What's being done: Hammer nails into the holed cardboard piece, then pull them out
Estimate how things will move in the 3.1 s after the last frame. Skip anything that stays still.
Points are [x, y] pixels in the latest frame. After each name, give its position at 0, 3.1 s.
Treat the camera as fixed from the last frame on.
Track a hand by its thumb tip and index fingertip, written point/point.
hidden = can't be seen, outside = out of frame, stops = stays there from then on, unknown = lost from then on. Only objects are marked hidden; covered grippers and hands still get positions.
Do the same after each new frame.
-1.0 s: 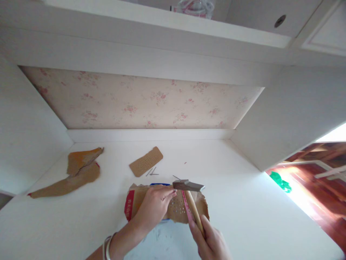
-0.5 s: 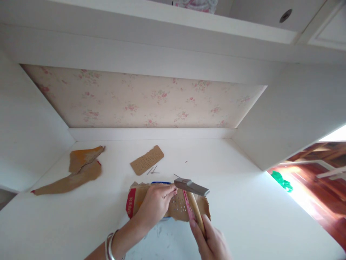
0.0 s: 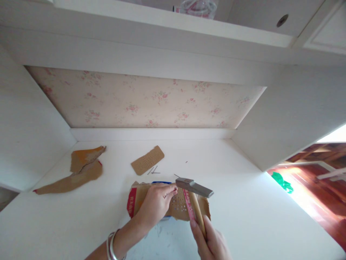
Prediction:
left hand: [177, 191]/[179, 198] [177, 200]/[175, 176]

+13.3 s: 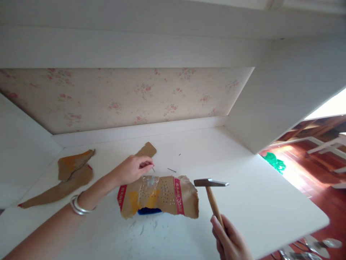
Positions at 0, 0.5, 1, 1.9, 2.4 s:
small metal nail: [153, 170] [167, 188] stops
left hand: [152, 165]/[153, 168] [165, 187]/[166, 187] [165, 188]/[168, 189] stops
right hand: [210, 215]/[216, 234] [208, 216]/[210, 230] [208, 216]/[210, 232] [206, 215]/[207, 232] [205, 214]/[207, 232]

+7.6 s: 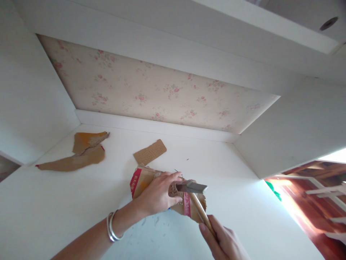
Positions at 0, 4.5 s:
holed cardboard piece with red tape: [171, 194] [179, 202]
left hand: [181, 201]/[183, 176] [177, 174]/[176, 177]

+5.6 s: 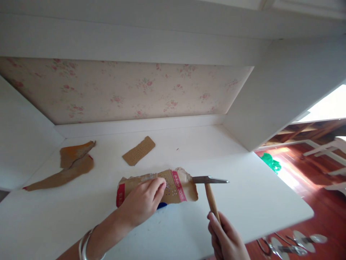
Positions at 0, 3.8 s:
left hand: [164, 188]/[167, 187] [169, 192]/[170, 173]

